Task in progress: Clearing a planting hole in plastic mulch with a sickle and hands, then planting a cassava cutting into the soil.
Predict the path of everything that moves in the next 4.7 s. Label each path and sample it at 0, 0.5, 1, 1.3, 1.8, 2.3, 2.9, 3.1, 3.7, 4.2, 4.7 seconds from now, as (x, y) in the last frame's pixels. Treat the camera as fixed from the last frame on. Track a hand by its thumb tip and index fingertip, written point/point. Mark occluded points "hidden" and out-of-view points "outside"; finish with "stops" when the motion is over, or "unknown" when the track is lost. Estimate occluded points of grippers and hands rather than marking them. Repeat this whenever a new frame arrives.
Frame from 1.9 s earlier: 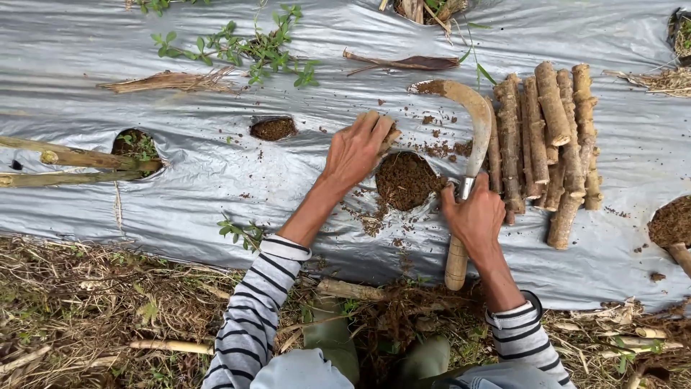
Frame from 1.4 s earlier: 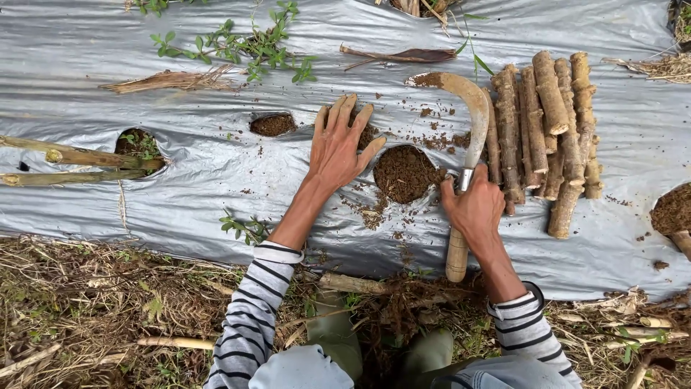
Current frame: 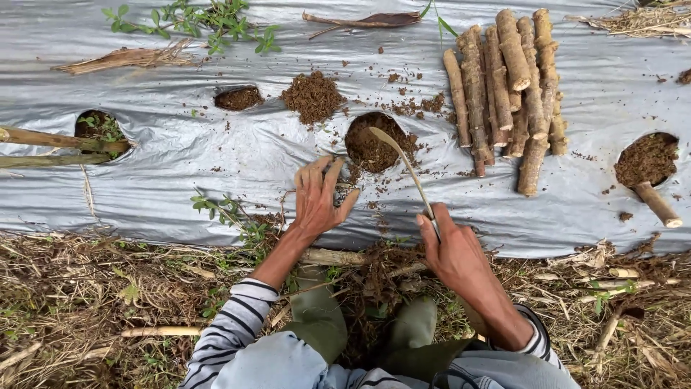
sickle with wooden handle: (425, 201) (445, 193) (435, 196) (431, 200) (415, 198) (426, 208) (423, 208) (427, 201) (423, 202) (462, 197) (473, 187)
left hand: (358, 191)/(342, 160) (365, 174)/(364, 164) (367, 173)/(364, 170) (366, 175)/(365, 170) (364, 176)/(366, 171) (364, 178)/(365, 173) (365, 179)/(367, 174) (367, 181)/(367, 176) (366, 181)/(363, 179) (403, 155)/(404, 138) (375, 136)/(381, 138)
right hand: (425, 224)/(423, 223) (441, 214)/(438, 222) (431, 219)/(434, 211) (425, 218)/(428, 209) (414, 212)/(418, 208) (426, 226)/(428, 225) (424, 230)/(425, 229) (426, 223)/(426, 221) (420, 222)/(423, 220) (449, 217)/(448, 221) (458, 209)/(458, 217)

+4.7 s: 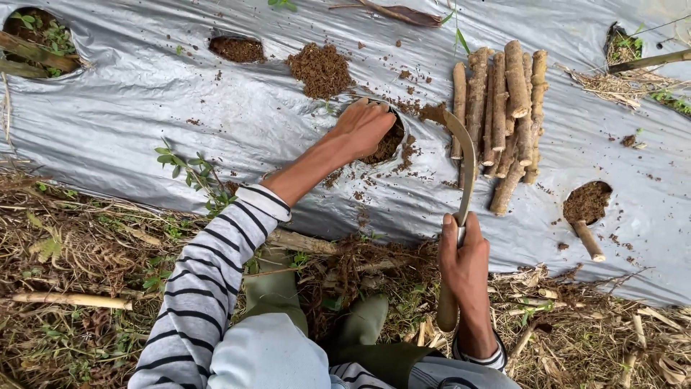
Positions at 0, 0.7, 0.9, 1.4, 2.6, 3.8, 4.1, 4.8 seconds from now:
sickle with wooden handle: (465, 202) (463, 201) (457, 199) (455, 202) (449, 206) (446, 142) stops
left hand: (372, 131)/(378, 134) (368, 122)/(376, 126) (366, 130)/(374, 134) (381, 121)/(378, 132) (382, 153)/(377, 140) (382, 158)/(377, 146) (372, 158)/(376, 148) (361, 76)/(360, 55)
right hand: (448, 220)/(444, 228) (448, 217)/(442, 226) (441, 214)/(436, 222) (442, 216)/(439, 222) (437, 222)/(435, 230) (433, 149)/(425, 154) stops

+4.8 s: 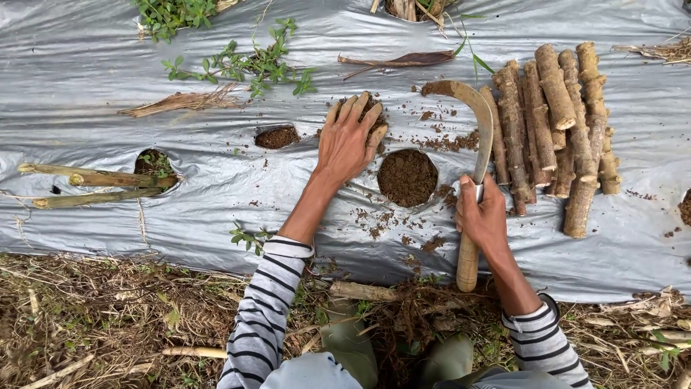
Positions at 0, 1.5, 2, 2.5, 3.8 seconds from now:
sickle with wooden handle: (482, 168) (453, 245) (456, 254) (457, 240) (479, 237)
left hand: (382, 130)/(379, 110) (382, 197)/(380, 185) (382, 197)/(382, 185) (381, 197)/(382, 185) (415, 210)/(402, 204)
right hand: (468, 178)/(465, 191) (454, 270)/(458, 263) (456, 274)/(462, 269) (461, 259)/(462, 259) (474, 257)/(481, 253)

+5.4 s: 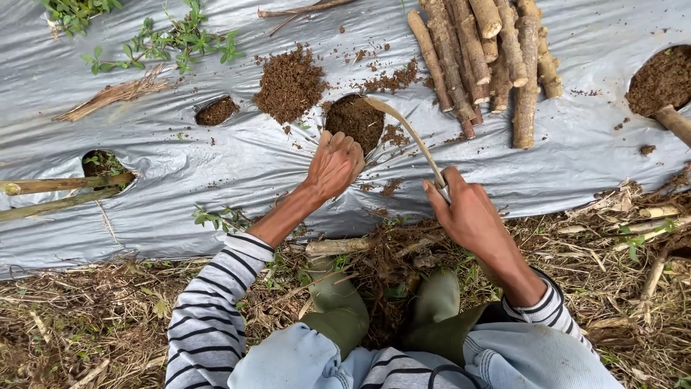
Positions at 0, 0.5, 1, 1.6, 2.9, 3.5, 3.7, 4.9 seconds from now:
sickle with wooden handle: (434, 168) (433, 176) (429, 184) (433, 170) (414, 160) (434, 137) (435, 134) (432, 144)
left hand: (332, 133)/(332, 150) (344, 169)/(349, 160) (344, 167)/(346, 163) (324, 152)/(331, 158) (345, 146)/(344, 145) (372, 141)/(368, 120) (369, 143)/(365, 121) (324, 75)/(317, 51)
right hand: (432, 194)/(437, 197) (430, 196)/(437, 197) (424, 203)/(431, 201) (428, 194)/(434, 198) (412, 184)/(419, 183) (423, 157)/(424, 178) (427, 151)/(426, 172) (421, 160)/(423, 175)

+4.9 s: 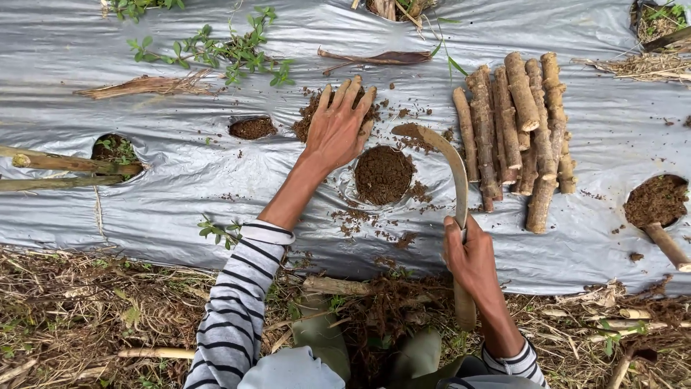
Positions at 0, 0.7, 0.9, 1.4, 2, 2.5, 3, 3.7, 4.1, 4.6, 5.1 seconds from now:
sickle with wooden handle: (461, 211) (417, 220) (428, 233) (420, 241) (420, 252) (445, 236) (425, 226) (442, 221) (432, 226) (431, 225) (412, 223)
left hand: (371, 121)/(368, 97) (355, 183)/(358, 165) (347, 183)/(354, 172) (349, 184)/(355, 171) (351, 185)/(355, 174) (351, 183)/(355, 173) (354, 184)/(355, 174) stops
right hand: (448, 223)/(445, 237) (418, 240)/(423, 246) (429, 254)/(431, 258) (423, 256)/(433, 262) (422, 275)/(433, 289) (431, 250)/(440, 260) (416, 241)/(426, 252) (427, 243)/(435, 256) (420, 240)/(431, 257) (414, 245)/(428, 252) (399, 243)/(417, 246)

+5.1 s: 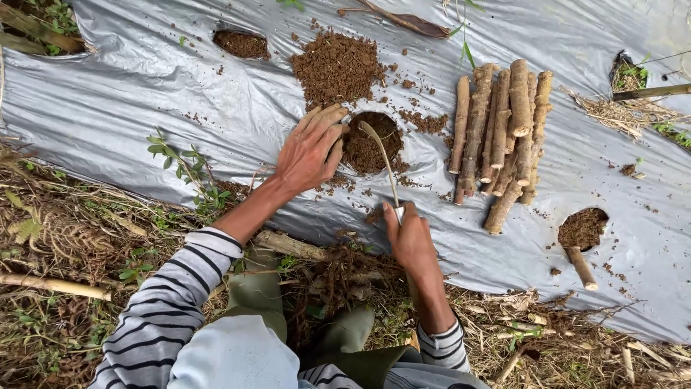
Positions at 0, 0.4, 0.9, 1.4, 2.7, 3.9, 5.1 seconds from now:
sickle with wooden handle: (394, 194) (417, 210) (394, 201) (422, 231) (428, 226) (438, 174) (434, 177)
left hand: (343, 143)/(346, 136) (339, 142)/(345, 137) (340, 141)/(347, 136) (339, 143)/(347, 128) (342, 143)/(347, 131) (359, 157)/(347, 165) (362, 151)/(360, 157)
right hand: (379, 210)/(391, 218) (391, 226)/(404, 230) (374, 221)/(391, 222) (400, 238)/(406, 250) (424, 243)/(431, 250) (420, 189)/(415, 213) (422, 195)/(416, 215)

